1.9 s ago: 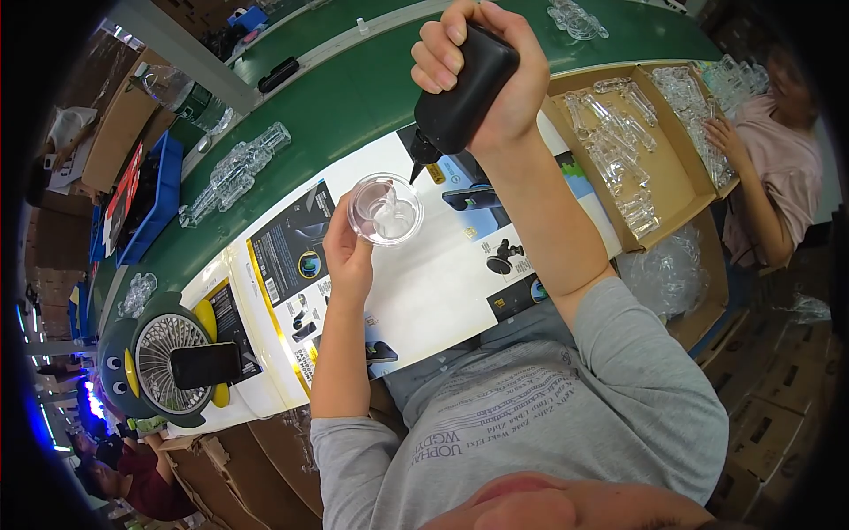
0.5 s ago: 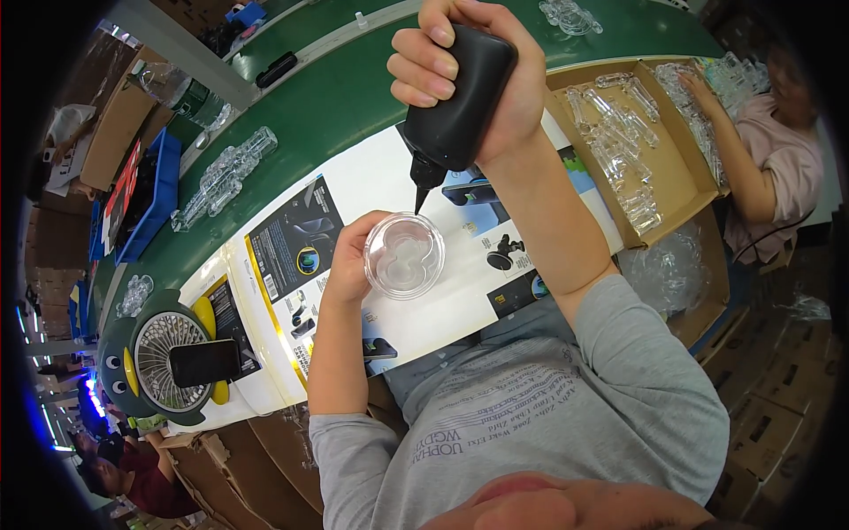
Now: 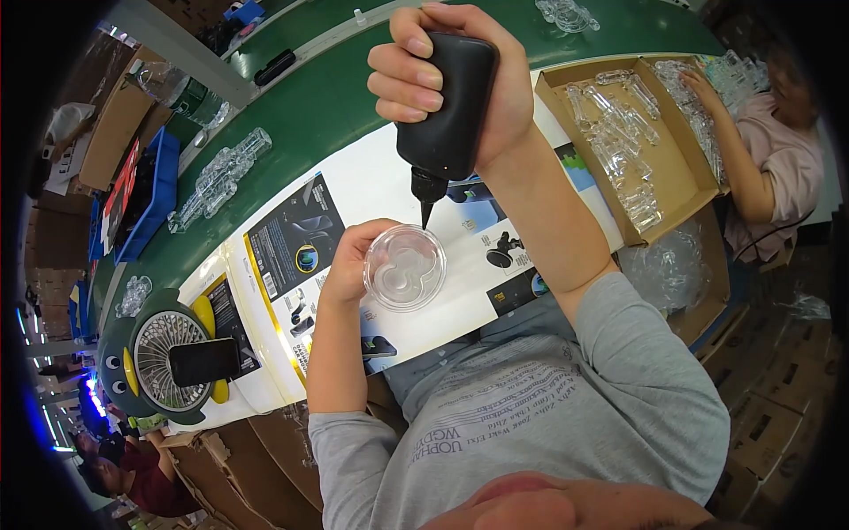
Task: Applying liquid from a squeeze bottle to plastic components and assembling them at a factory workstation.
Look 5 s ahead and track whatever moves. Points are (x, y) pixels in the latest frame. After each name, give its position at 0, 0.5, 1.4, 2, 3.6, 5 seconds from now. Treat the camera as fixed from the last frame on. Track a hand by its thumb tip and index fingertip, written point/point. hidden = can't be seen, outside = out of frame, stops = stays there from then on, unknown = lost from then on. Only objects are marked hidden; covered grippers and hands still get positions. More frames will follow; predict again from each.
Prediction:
black squeeze bottle: (444, 113) (436, 122) (431, 125) (425, 135) (412, 146) (382, 123)
clear plastic figurine legs: (405, 268) (411, 277) (418, 283) (431, 289) (439, 288) (298, 192)
left hand: (393, 262)/(404, 242) (392, 270)/(419, 244) (399, 274)/(424, 251) (406, 277)/(425, 260) (421, 276)/(436, 265) (271, 192)/(277, 169)
right hand: outside/(438, 40) (416, 12)/(420, 54) (409, 24)/(404, 72) (394, 35)/(392, 88) (372, 51)/(382, 104) (377, 128)/(357, 119)

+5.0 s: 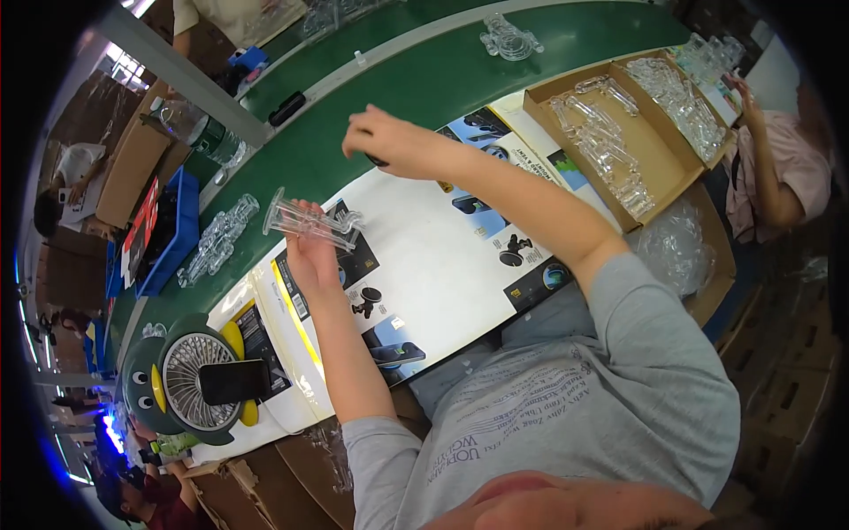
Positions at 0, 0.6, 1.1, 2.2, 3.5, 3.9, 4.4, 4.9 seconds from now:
black squeeze bottle: (377, 155) (404, 173) (412, 184) stops
clear plastic figurine legs: (312, 223) (327, 210) (387, 200) (512, 33) (408, 247) (409, 259) (418, 229) (417, 234)
clear plastic figurine upper body: (509, 38) (509, 38) (509, 38) (491, 44) (360, 200) (337, 217) (298, 232) (302, 233)
left hand: (287, 224)/(291, 203) (296, 215)/(302, 197) (375, 210)/(354, 182) (369, 203)/(378, 189) (324, 205)/(348, 192) (302, 219)/(322, 200) (268, 233)/(281, 204) (270, 234)/(284, 200)
right hand: (376, 158)/(357, 152) (430, 201)/(402, 210) (403, 235)/(380, 191) (488, 29)/(489, 33) (427, 225)/(398, 221) (427, 240)/(393, 234) (412, 241)/(403, 228) (411, 241)/(403, 235)

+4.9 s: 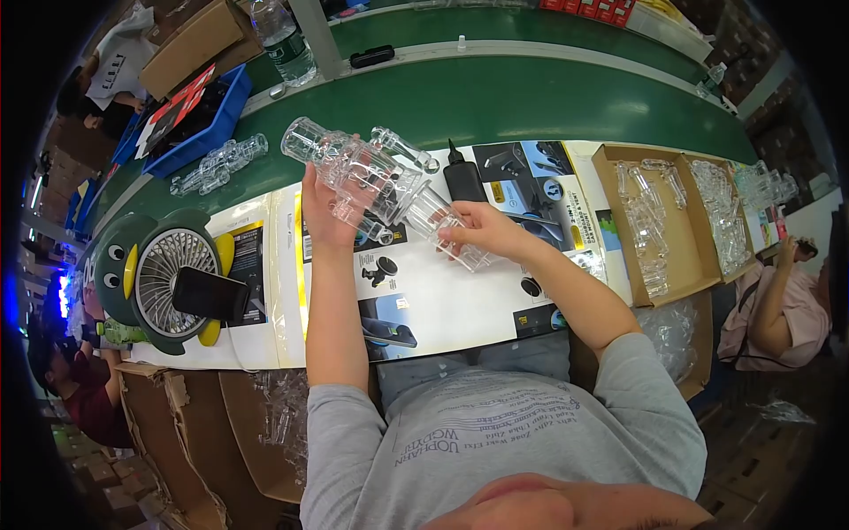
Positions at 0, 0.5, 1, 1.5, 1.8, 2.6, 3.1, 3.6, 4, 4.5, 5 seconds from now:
clear plastic figurine legs: (448, 231) (447, 231) (446, 230) (447, 230) (447, 229) (447, 231) (408, 266) (414, 267) (403, 261) (407, 261) (408, 257)
clear plastic figurine upper body: (357, 172) (357, 171) (358, 171) (365, 170) (367, 172) (370, 170) (363, 204) (373, 211) (384, 213) (360, 211) (367, 215)
left hand: (308, 164)/(335, 138) (311, 162)/(339, 137) (313, 163)/(337, 138) (317, 162)/(350, 144) (322, 163)/(350, 146) (321, 160)/(351, 145) (278, 171)/(312, 143) (280, 176)/(310, 146) (277, 172)/(307, 142) (271, 179)/(294, 158) (271, 179)/(290, 158)
right hand: (441, 234)/(434, 226) (439, 237)/(433, 227) (436, 239)/(431, 226) (438, 236)/(431, 226) (437, 232)/(431, 225) (434, 233)/(426, 226) (389, 270)/(387, 271) (388, 278)/(385, 248) (395, 275)/(391, 224) (403, 286)/(390, 249) (406, 285)/(394, 252)

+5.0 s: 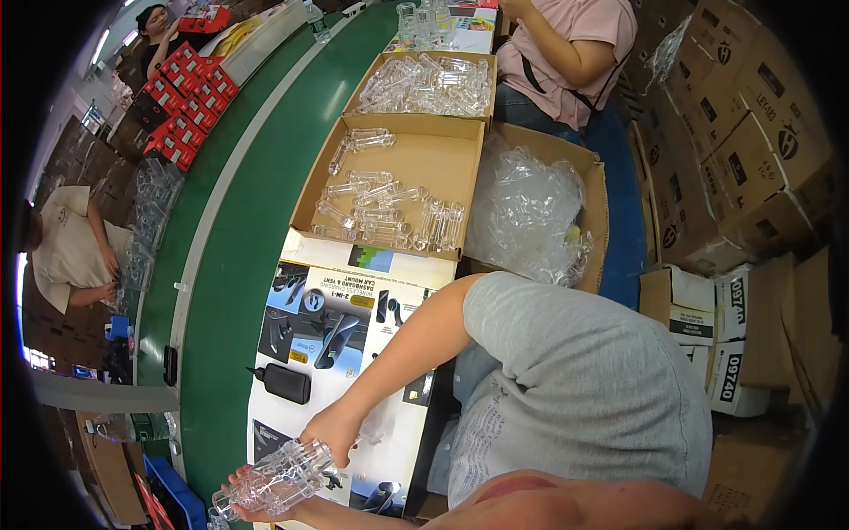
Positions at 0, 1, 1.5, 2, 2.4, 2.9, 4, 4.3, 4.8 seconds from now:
clear plastic figurine legs: (328, 450) (258, 365) (212, 325) (126, 75) (173, 210) (215, 270) (213, 304) stops
clear plastic figurine upper body: (268, 485) (236, 427) (223, 408) (86, 158) (155, 279) (199, 329) (207, 367) stops
left hand: (234, 508)/(224, 487) (234, 475)/(222, 452) (236, 449)/(227, 447) (83, 201)/(66, 219) (144, 320)/(135, 326) (189, 362)/(182, 363) (212, 411)/(196, 411) outside outside
right hand: (347, 466)/(321, 456) (259, 351)/(249, 354) (267, 322)/(236, 325) (272, 321)/(249, 310) (273, 312)/(254, 300) (276, 314)/(257, 304) (282, 305)/(266, 295) (279, 314)/(262, 305) (280, 317)/(262, 308)

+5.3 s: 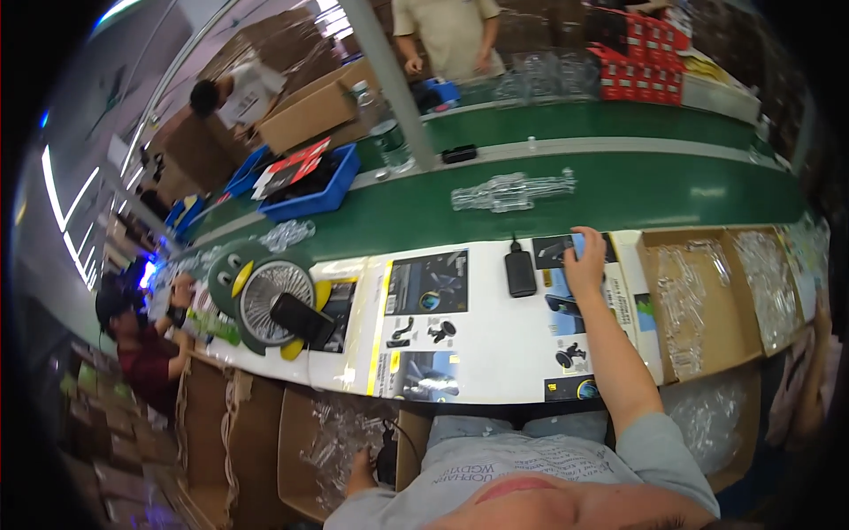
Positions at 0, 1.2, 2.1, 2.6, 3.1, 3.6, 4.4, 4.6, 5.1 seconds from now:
black squeeze bottle: (520, 272) (520, 272) (520, 272) (520, 272) (520, 272) (513, 273) (514, 217) (512, 165) (507, 215)
clear plastic figurine legs: hidden hidden hidden (406, 267) (416, 264) (429, 258) (445, 253) (445, 252) (458, 262)
left hand: (369, 446)/(367, 447) (429, 336)/(429, 311) (411, 319)/(383, 296) (433, 285)/(389, 264) (421, 267)/(401, 248) (435, 264)/(424, 245) (450, 260)/(437, 240) (453, 262)/(436, 240) (465, 276)/(445, 254)
right hand: (575, 249)/(577, 230) (559, 249)/(562, 232) (559, 249)/(563, 231) (561, 246)/(562, 229) (547, 250)/(546, 233) (532, 268)/(510, 257) (528, 228)/(510, 201) (503, 178)/(521, 146) (512, 178)/(516, 163)

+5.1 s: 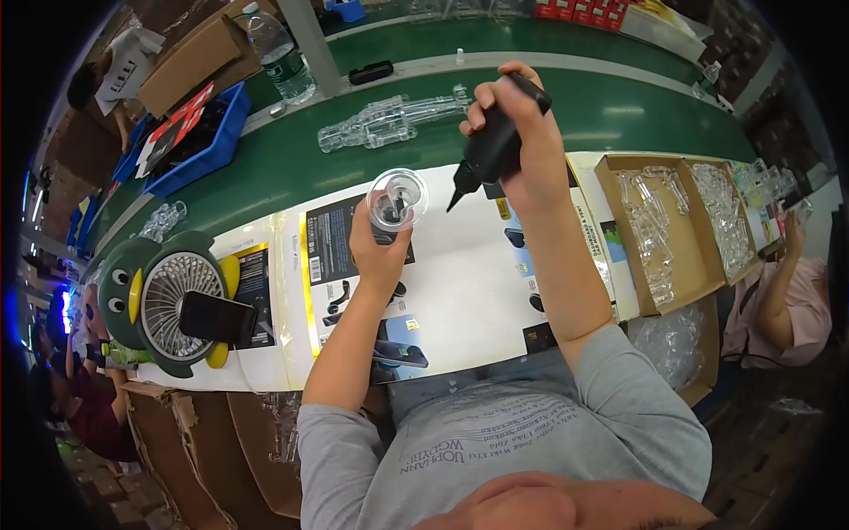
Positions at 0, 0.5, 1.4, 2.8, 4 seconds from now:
black squeeze bottle: (497, 139) (516, 151) (515, 158) (523, 149) (528, 143)
clear plastic figurine legs: (397, 200) (412, 213) (416, 217) stops
left hand: (407, 216)/(380, 192) (431, 230)/(398, 204) (435, 232)/(400, 205) (435, 235)/(403, 210) (423, 231)/(403, 200)
right hand: (504, 88)/(496, 69) (570, 75)/(519, 91) (555, 83)/(519, 109) (564, 80)/(528, 100) (570, 78)/(536, 96)

